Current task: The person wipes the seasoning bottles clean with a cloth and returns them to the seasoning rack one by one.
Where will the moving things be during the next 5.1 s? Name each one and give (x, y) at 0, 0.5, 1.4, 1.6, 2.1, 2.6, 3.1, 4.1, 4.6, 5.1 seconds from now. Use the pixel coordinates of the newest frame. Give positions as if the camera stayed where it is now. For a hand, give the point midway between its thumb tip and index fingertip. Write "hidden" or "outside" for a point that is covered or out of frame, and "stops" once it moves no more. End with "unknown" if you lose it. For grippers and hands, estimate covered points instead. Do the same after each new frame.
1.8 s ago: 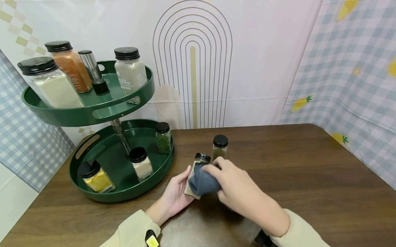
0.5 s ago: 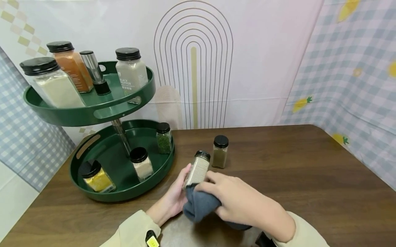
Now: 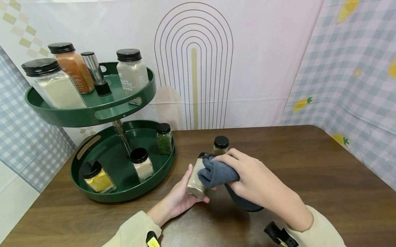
blue-gray cloth: (221, 175) (212, 186) (215, 181) (213, 192) (223, 186) (218, 188) (229, 181) (224, 188) (224, 172) (223, 187)
left hand: (202, 167) (204, 172) (202, 166) (196, 164) (201, 165) (201, 167) (208, 173) (202, 170) (207, 174) (206, 174)
right hand: (221, 171) (217, 182) (220, 175) (220, 185) (227, 180) (222, 183) (230, 177) (230, 183) (228, 166) (229, 182)

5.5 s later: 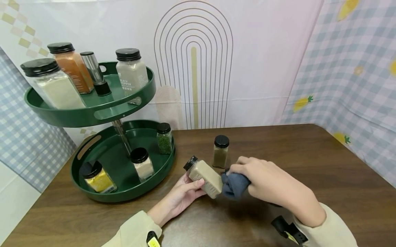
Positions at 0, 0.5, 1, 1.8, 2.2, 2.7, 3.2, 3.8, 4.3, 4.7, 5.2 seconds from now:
glass jar of beige seasoning with black lid: (204, 177) (207, 183) (206, 179) (202, 176) (202, 174) (194, 168) (196, 169) stops
blue-gray cloth: (236, 185) (217, 183) (236, 179) (227, 190) (237, 184) (214, 187) (226, 182) (219, 186) (230, 178) (221, 187) (230, 183)
left hand: (206, 173) (209, 179) (208, 175) (205, 172) (204, 170) (198, 168) (196, 167) (198, 168) stops
right hand: (241, 178) (222, 176) (239, 174) (232, 183) (241, 177) (220, 178) (231, 176) (224, 179) (233, 173) (225, 179) (234, 178)

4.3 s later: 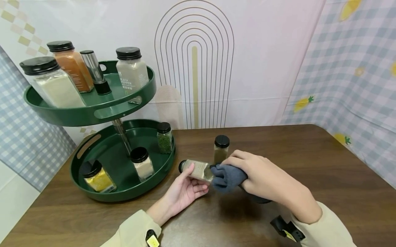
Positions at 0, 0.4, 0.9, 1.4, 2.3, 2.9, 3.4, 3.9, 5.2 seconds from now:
blue-gray cloth: (230, 178) (221, 187) (230, 183) (216, 188) (217, 186) (228, 184) (223, 179) (217, 177) (220, 182)
right hand: (234, 173) (226, 179) (235, 178) (222, 180) (224, 177) (237, 178) (227, 172) (228, 173) (227, 178)

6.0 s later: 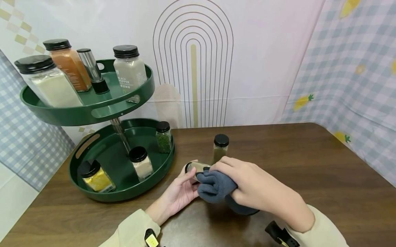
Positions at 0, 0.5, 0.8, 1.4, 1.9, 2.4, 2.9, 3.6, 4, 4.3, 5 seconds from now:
blue-gray cloth: (217, 187) (234, 184) (237, 173) (228, 181) (234, 172) (223, 193) (233, 175) (222, 177) (231, 169) (210, 178) (222, 179)
right hand: (224, 179) (242, 179) (240, 168) (234, 178) (241, 169) (230, 185) (238, 171) (230, 170) (238, 164) (222, 171) (232, 178)

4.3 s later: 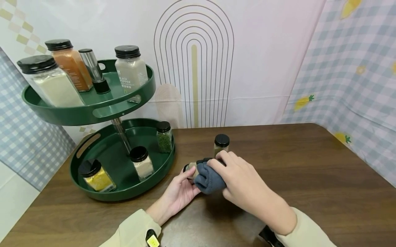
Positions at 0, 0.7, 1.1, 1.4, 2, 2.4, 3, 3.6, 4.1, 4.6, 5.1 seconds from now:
glass jar of beige seasoning with black lid: (194, 170) (201, 172) (204, 173) (200, 171) (203, 172) (200, 172) (195, 185) (194, 173) (197, 174) (197, 171) (182, 156)
blue-gray cloth: (210, 178) (222, 179) (232, 178) (216, 187) (234, 191) (226, 182) (222, 192) (211, 193) (236, 191) (237, 183) (255, 182)
left hand: (197, 165) (199, 166) (199, 167) (198, 166) (199, 166) (200, 168) (200, 166) (195, 164) (193, 161) (197, 161) (184, 150)
right hand: (222, 171) (233, 178) (242, 173) (225, 178) (238, 181) (234, 174) (229, 183) (219, 185) (229, 182) (228, 176) (183, 197)

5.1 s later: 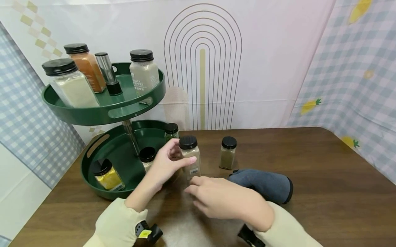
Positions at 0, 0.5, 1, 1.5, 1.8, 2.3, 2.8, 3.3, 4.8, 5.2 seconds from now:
glass jar of beige seasoning with black lid: (191, 157) (171, 148) (168, 145) (166, 143) (160, 141) (153, 147) (155, 157) (157, 158) (161, 156) (162, 154)
left hand: (193, 151) (173, 141) (170, 137) (167, 135) (161, 133) (154, 139) (158, 150) (160, 152) (162, 150) (163, 148)
right hand: (192, 197) (156, 189) (174, 178) (176, 175) (166, 186) (172, 179) (169, 181) (170, 180) (177, 173) (177, 173)

